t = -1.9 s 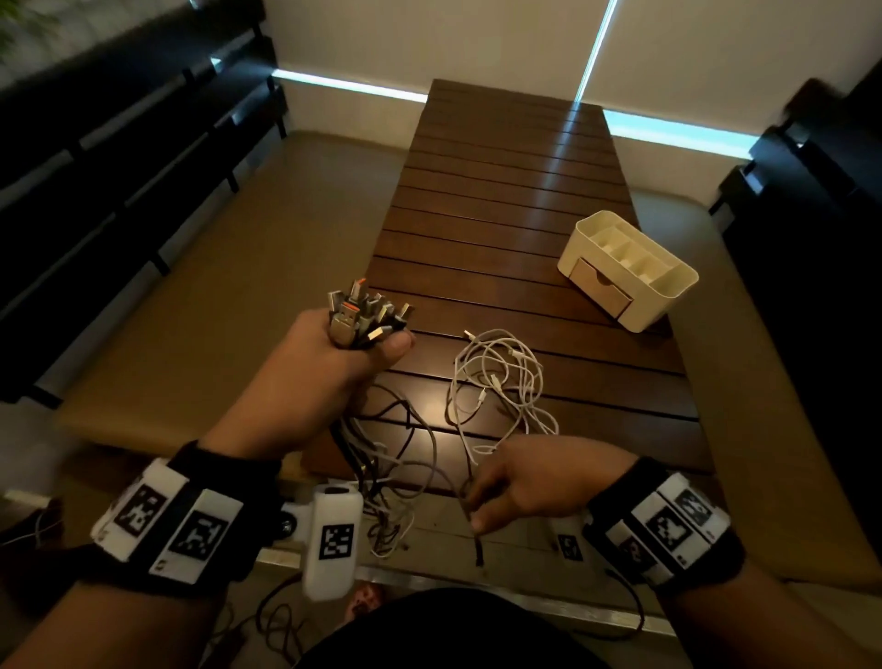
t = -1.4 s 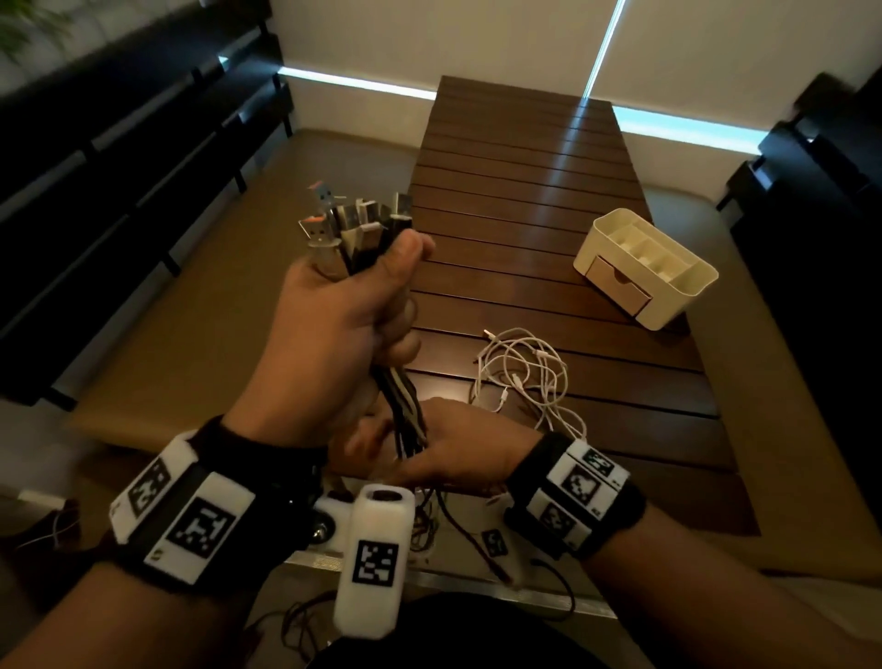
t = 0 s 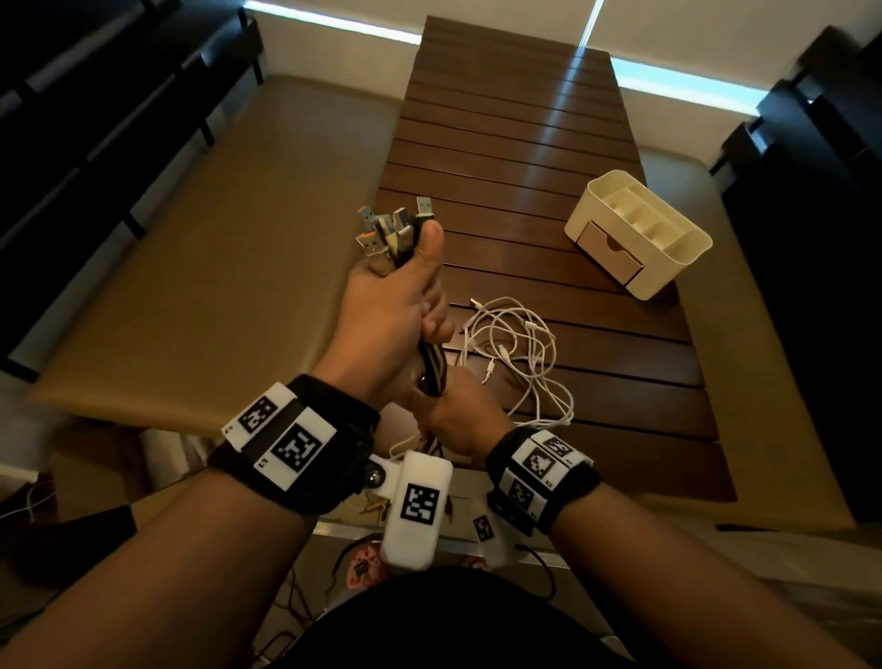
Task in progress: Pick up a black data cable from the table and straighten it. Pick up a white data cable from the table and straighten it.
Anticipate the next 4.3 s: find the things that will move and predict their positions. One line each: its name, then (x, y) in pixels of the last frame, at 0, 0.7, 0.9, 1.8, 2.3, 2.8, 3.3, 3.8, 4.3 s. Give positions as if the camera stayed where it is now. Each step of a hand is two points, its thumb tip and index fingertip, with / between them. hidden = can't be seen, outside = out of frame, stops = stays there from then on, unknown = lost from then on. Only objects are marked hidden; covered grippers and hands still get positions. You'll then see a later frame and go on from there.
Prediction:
bundle of data cables: (430, 361) (447, 376) (461, 373) (430, 347) (399, 337) (390, 332) (386, 344) (420, 363) (460, 380)
white data cable: (511, 348) (511, 348) (507, 358) (486, 359) (483, 360) (484, 356) (495, 359) (532, 332) (512, 342)
left hand: (437, 227)/(431, 273) (440, 248)/(438, 288) (460, 249)/(447, 292) (432, 235)/(423, 272) (414, 232)/(407, 263) (404, 225)/(394, 263) (399, 237)/(386, 273) (430, 249)/(418, 285) (472, 268)/(460, 311)
right hand: (386, 385)/(411, 398) (530, 379)/(558, 337) (544, 385)/(545, 393) (468, 291)/(459, 290) (473, 302)/(478, 302) (476, 306)/(482, 312) (462, 275)/(465, 281) (546, 187)/(556, 185) (538, 280)/(533, 276)

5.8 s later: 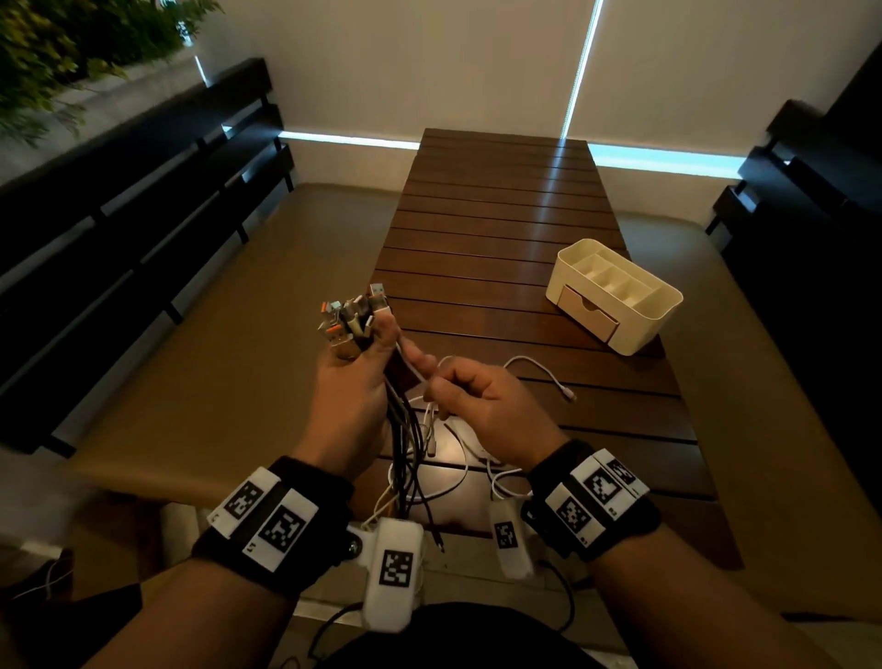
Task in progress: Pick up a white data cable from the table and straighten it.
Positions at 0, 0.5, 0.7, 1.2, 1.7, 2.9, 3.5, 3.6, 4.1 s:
bundle of data cables: (398, 414) (382, 418) (390, 429) (384, 426) (347, 432) (348, 443) (368, 436) (354, 420) (348, 456)
white data cable: (438, 407) (465, 340) (457, 348) (450, 324) (457, 334) (453, 331) (451, 337) (435, 323) (442, 332)
left hand: (389, 316)/(406, 335) (408, 337)/(391, 346) (430, 339)/(424, 354) (412, 334)/(410, 347) (364, 326)/(365, 334) (390, 348)/(395, 339) (442, 345)/(441, 348) (403, 319)/(401, 320) (412, 364)/(414, 364)
right hand: (431, 382)/(426, 398) (481, 323)/(479, 324) (453, 336)/(451, 329) (460, 332)/(459, 344) (494, 328)/(488, 334) (494, 305)/(481, 311) (449, 336)/(442, 344) (461, 332)/(451, 344) (464, 345)/(457, 352)

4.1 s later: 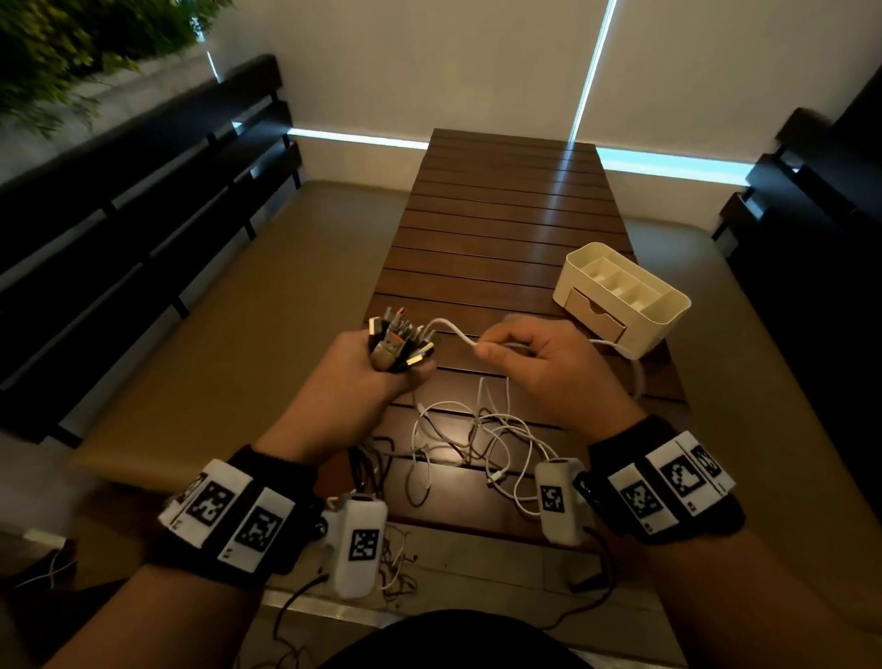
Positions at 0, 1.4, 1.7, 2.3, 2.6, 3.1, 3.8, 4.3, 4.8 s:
bundle of data cables: (364, 452) (329, 409) (343, 444) (348, 445) (381, 438) (344, 431) (363, 404) (338, 431) (316, 437)
white data cable: (458, 332) (415, 346) (420, 409) (433, 427) (425, 413) (401, 446) (373, 428) hidden hidden
left hand: (427, 363)/(429, 363) (358, 300)/(355, 312) (389, 358)/(382, 366) (390, 353)/(378, 362) (428, 351)/(402, 358) (379, 331)/(356, 336) (377, 301)/(364, 323) (338, 324)/(319, 347) (318, 329)/(300, 358)
right hand: (479, 345)/(472, 352) (478, 434)/(484, 469) (455, 532)/(462, 559) (489, 520)/(506, 527) (449, 423)/(441, 376) (434, 449)/(427, 459) (351, 461)/(369, 476) (350, 518)/(359, 509) (299, 480)/(321, 389)

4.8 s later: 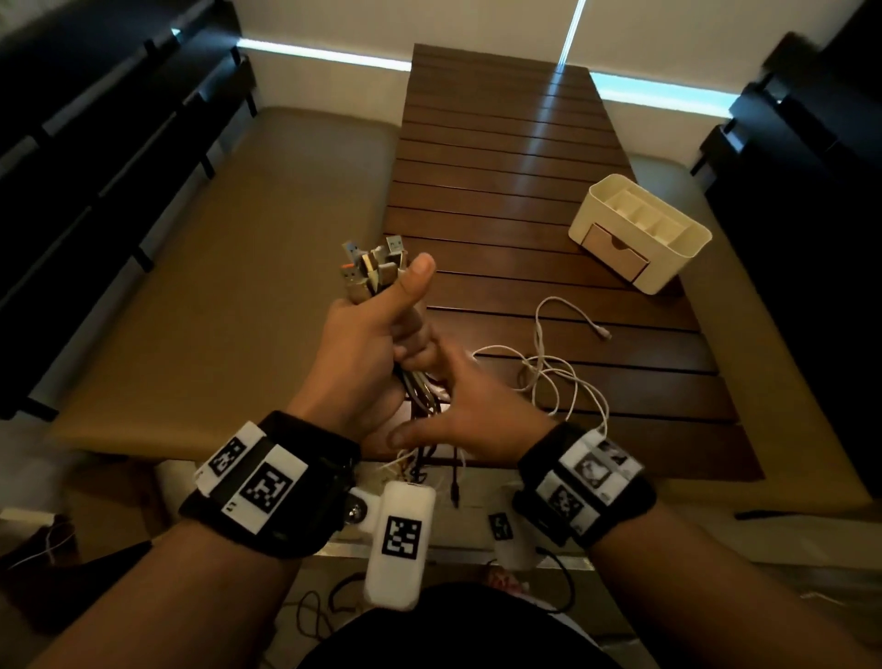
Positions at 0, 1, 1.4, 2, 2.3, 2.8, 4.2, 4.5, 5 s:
bundle of data cables: (418, 386) (495, 411) (518, 393) (498, 390) (461, 393) (429, 374) (430, 368) (469, 371) (536, 383)
white data cable: (542, 364) (542, 364) (557, 365) (576, 334) (576, 334) (576, 334) (573, 301) (595, 308) (608, 306)
thin white data cable: (517, 370) (517, 370) (517, 370) (517, 370) (520, 374) (501, 394) (736, 405) stops
left hand: (427, 266)/(405, 300) (494, 301)/(478, 330) (517, 280)/(496, 311) (486, 276)/(472, 308) (449, 277)/(428, 310) (427, 261)/(408, 293) (440, 260)/(413, 291) (501, 281)/(466, 302) (579, 304)/(551, 318)
right hand: (394, 432)/(395, 337) (550, 395)/(561, 376) (600, 337)/(597, 347) (515, 350)/(503, 316) (529, 325)/(531, 337) (476, 362)/(473, 360) (595, 233)/(589, 231) (638, 222)/(664, 181) (603, 245)/(582, 220)

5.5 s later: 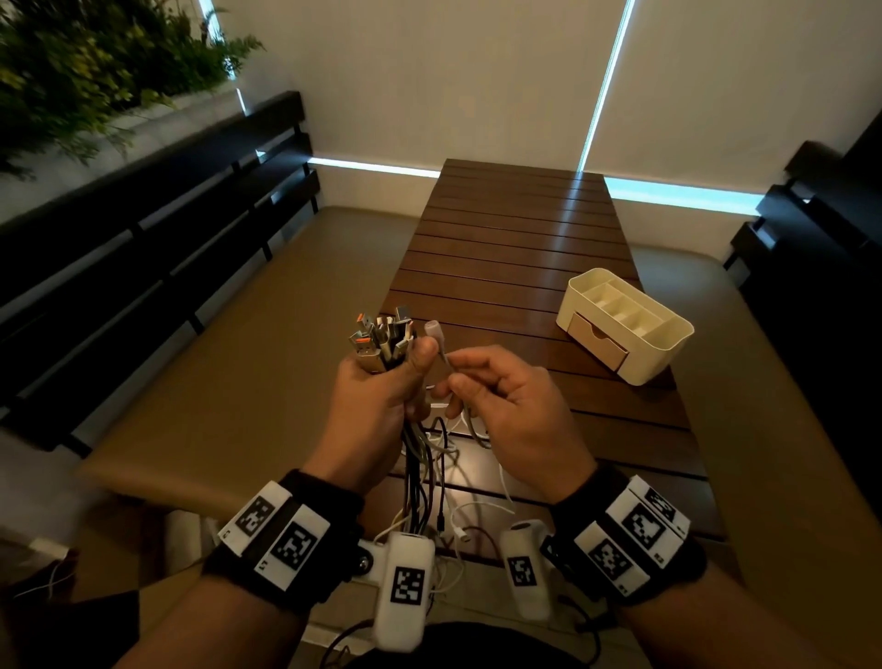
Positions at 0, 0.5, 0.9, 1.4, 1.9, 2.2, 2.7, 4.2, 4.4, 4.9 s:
bundle of data cables: (415, 439) (407, 442) (389, 428) (346, 399) (370, 456) (347, 428) (364, 431) (332, 435) (323, 455) (330, 464)
white data cable: (463, 414) (451, 431) (423, 413) (432, 396) (434, 374) (431, 340) (431, 334) (430, 308) (432, 335) (415, 367)
thin white data cable: (462, 462) (462, 462) (462, 462) (462, 462) (462, 462) (441, 450) (415, 443) (493, 418) (486, 414) (492, 441)
left hand: (429, 341)/(437, 349) (429, 350)/(429, 357) (398, 324)/(401, 338) (332, 299)/(342, 318) (431, 367)/(419, 383) (385, 339)/(376, 347) (414, 347)/(401, 357) (369, 332)/(365, 337) (361, 355)/(357, 356) (389, 346)/(379, 339)
right hand: (454, 379)/(445, 360) (443, 379)/(426, 366) (425, 380)/(418, 386) (451, 404)/(448, 414) (433, 354)/(428, 355) (475, 396)/(480, 401) (443, 334)/(430, 333) (492, 354)/(485, 361) (503, 318)/(493, 327) (443, 383)/(454, 393)

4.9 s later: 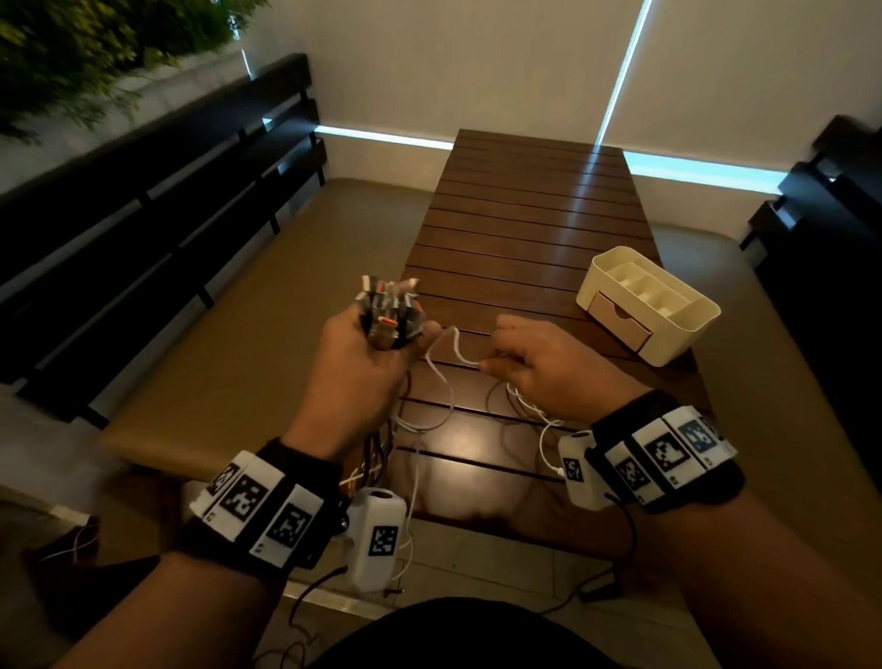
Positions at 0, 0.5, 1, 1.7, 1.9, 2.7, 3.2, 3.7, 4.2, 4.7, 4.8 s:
bundle of data cables: (375, 441) (372, 398) (390, 444) (362, 434) (365, 442) (379, 450) (403, 447) (377, 447) (377, 471) (390, 477) (391, 474)
white data cable: (455, 345) (448, 302) (468, 332) (477, 297) (481, 279) (410, 440) (408, 456) hidden hidden hidden hidden
thin white data cable: (535, 421) (497, 420) (486, 415) (493, 423) (493, 423) (493, 423) (493, 423) (493, 423) (497, 432) (496, 414) (491, 410)
left hand: (432, 323)/(422, 315) (398, 282)/(387, 298) (460, 338)/(454, 332) (408, 320)/(399, 324) (415, 349)/(410, 348) (422, 369)/(421, 370) (450, 358)/(448, 357) (401, 346)/(401, 357) (407, 379)/(395, 398) (425, 389)/(408, 409) (427, 390)/(408, 414)
right hand: (479, 362)/(492, 371) (503, 346)/(499, 369) (480, 324)/(474, 319) (569, 315)/(567, 328) (554, 294)/(555, 314) (472, 471)/(469, 498) (414, 472)/(414, 377) (359, 497)/(374, 497) (483, 484)/(506, 477) (517, 419)/(518, 428) (509, 406)/(510, 417)

